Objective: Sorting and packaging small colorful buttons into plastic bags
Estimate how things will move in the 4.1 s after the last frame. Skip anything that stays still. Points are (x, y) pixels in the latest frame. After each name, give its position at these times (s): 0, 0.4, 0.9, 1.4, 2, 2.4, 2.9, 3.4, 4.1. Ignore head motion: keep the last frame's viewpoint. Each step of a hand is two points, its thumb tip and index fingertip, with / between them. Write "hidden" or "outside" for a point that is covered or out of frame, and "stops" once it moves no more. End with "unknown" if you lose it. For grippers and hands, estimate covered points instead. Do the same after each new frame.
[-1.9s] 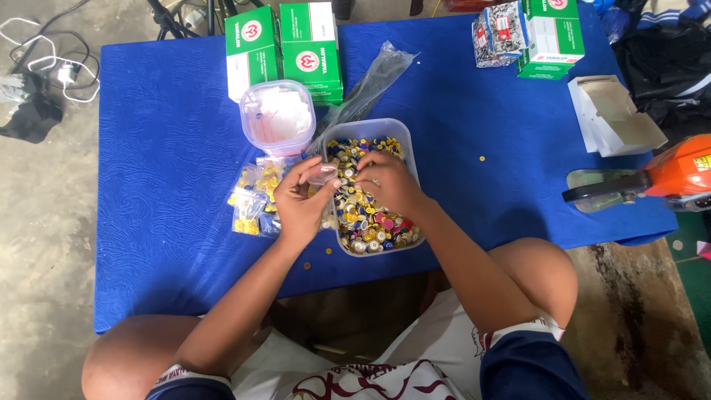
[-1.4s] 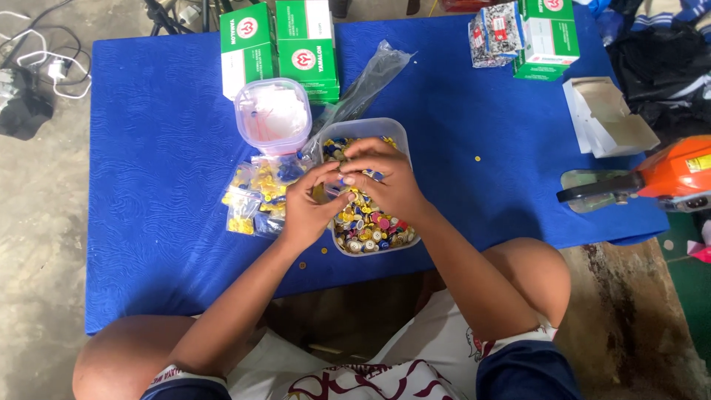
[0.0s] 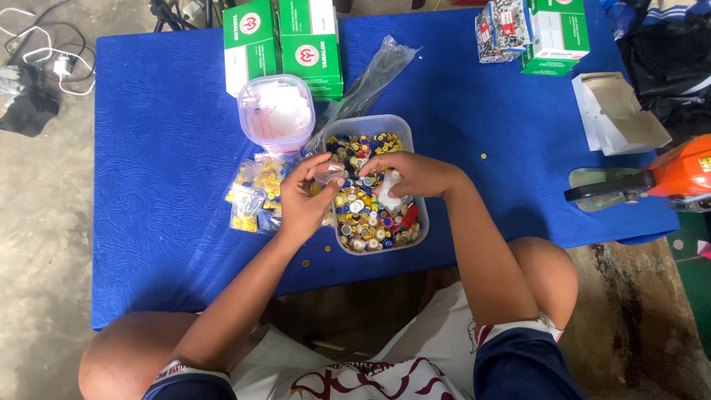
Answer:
small clear zip bag with blue buttons: (329, 174) (328, 174) (330, 175) (328, 174) (329, 174) (329, 173) (331, 174) (334, 176) (340, 190)
crumpled white scrap: (390, 191) (380, 150) (381, 142) stops
left hand: (343, 181)/(332, 155) (341, 180)/(331, 153) (340, 182)/(333, 156) (338, 182)/(331, 154) (340, 181)/(334, 155) (341, 180)/(334, 155) (341, 180)/(336, 156) (344, 183)/(339, 157) (361, 196)/(348, 161)
right hand: (388, 195)/(359, 174) (378, 160)/(370, 138) (350, 178)/(344, 171) (363, 177)/(351, 177) (371, 188)/(361, 180) (356, 211)/(351, 209) (376, 197)/(371, 201) (370, 202)/(368, 199) (359, 176)/(349, 177)

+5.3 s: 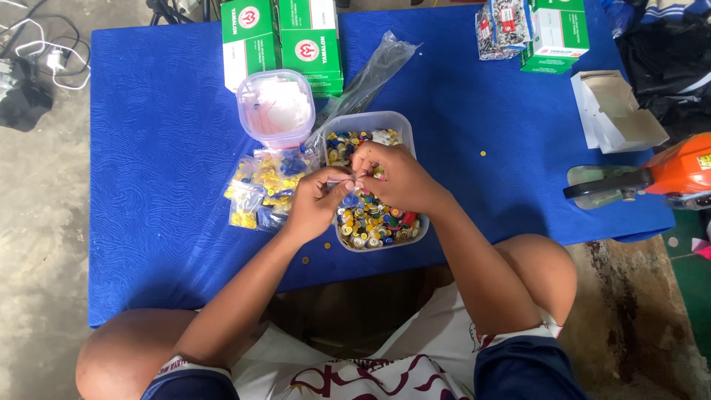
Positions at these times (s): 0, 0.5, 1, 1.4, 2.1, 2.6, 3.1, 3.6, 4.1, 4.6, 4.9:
small clear zip bag with blue buttons: (347, 193) (350, 184) (311, 167) hidden hidden hidden (291, 162) stops
small clear zip bag: hidden hidden hidden hidden hidden hidden (299, 106) (344, 176) (341, 198) (343, 196) (342, 203)
left hand: (353, 183)/(354, 182) (338, 177)/(337, 175) (297, 155)/(301, 156) (314, 177)/(300, 148) (322, 198)/(308, 163) (320, 197)/(306, 167) (291, 162)/(294, 167) (340, 171)/(345, 165) (354, 184)/(342, 183) (351, 203)/(356, 182) (345, 200)/(355, 185)
right hand: (356, 178)/(356, 172) (362, 171)/(364, 164) (378, 147)/(381, 142) (360, 161)/(361, 159) (278, 114)/(279, 115) (287, 116)/(282, 118) (306, 117)/(299, 95) (352, 181)/(348, 139) (355, 185)/(348, 159) (354, 191)/(349, 191) (353, 215)/(338, 212)

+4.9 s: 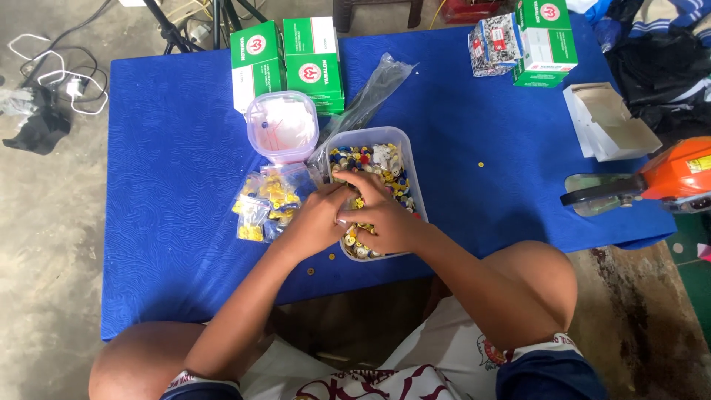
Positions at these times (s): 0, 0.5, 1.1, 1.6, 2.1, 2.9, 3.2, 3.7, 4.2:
small clear zip bag: (343, 213) (341, 207) (334, 184) (338, 189) (338, 190) (329, 180) (322, 179) (323, 175) (317, 175)
left hand: (346, 211)/(356, 197) (355, 212)/(358, 186) (343, 186)/(342, 164) (353, 192)/(350, 169) (351, 192)/(350, 168) (342, 182)/(339, 159) (340, 179)/(320, 166) (337, 177)/(322, 154) (331, 172)/(321, 154)
right hand: (354, 225)/(340, 222) (372, 219)/(338, 207) (385, 205)/(382, 194) (365, 245)/(361, 190) (374, 195)/(370, 171) (378, 173)/(365, 163) (373, 187)/(374, 175) (357, 177)/(356, 171) (365, 173)/(362, 155)

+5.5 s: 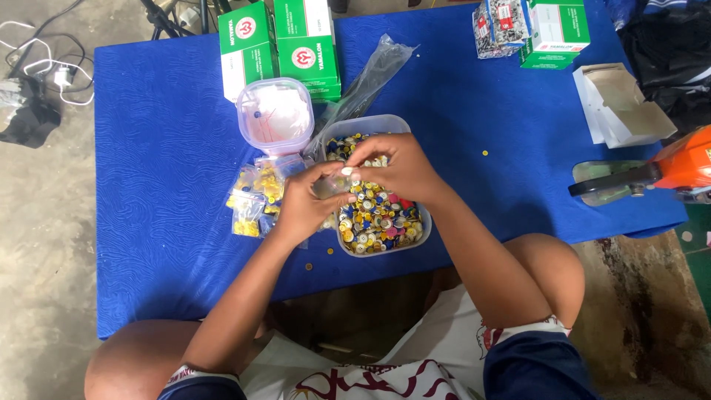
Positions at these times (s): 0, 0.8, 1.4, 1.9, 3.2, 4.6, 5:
small clear zip bag: (331, 186) (311, 170) (321, 172) (319, 170) (316, 167) (325, 173) (328, 179)
small white button: hidden hidden hidden hidden hidden (370, 159) (346, 167)
left hand: (357, 197)/(344, 165) (306, 163)/(317, 141) (334, 174)/(332, 154) (333, 173)/(326, 153) (333, 172)/(318, 151) (339, 180)/(328, 151) (349, 186)/(335, 157)
right hand: (349, 173)/(349, 161) (364, 164)/(363, 163) (354, 151)/(349, 145) (360, 180)/(359, 185) (345, 181)/(343, 179) (367, 170)/(363, 170) (344, 163)/(345, 162)

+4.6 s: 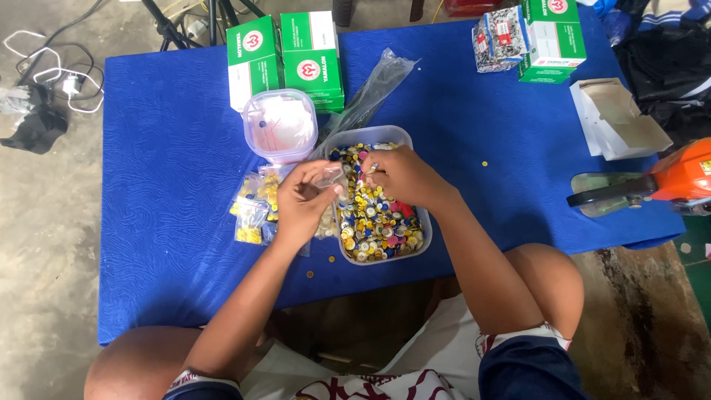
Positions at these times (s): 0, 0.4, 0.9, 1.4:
small clear zip bag: (329, 181) (332, 187) (305, 173) (323, 185)
small white button: (373, 168) (350, 176) hidden hidden
left hand: (343, 188)/(332, 160) (352, 194)/(339, 166) (319, 173)/(309, 156) (344, 191)/(332, 164)
right hand: (370, 179)/(366, 179) (348, 172)/(349, 170) (368, 201)/(367, 198) (364, 175)/(369, 185)

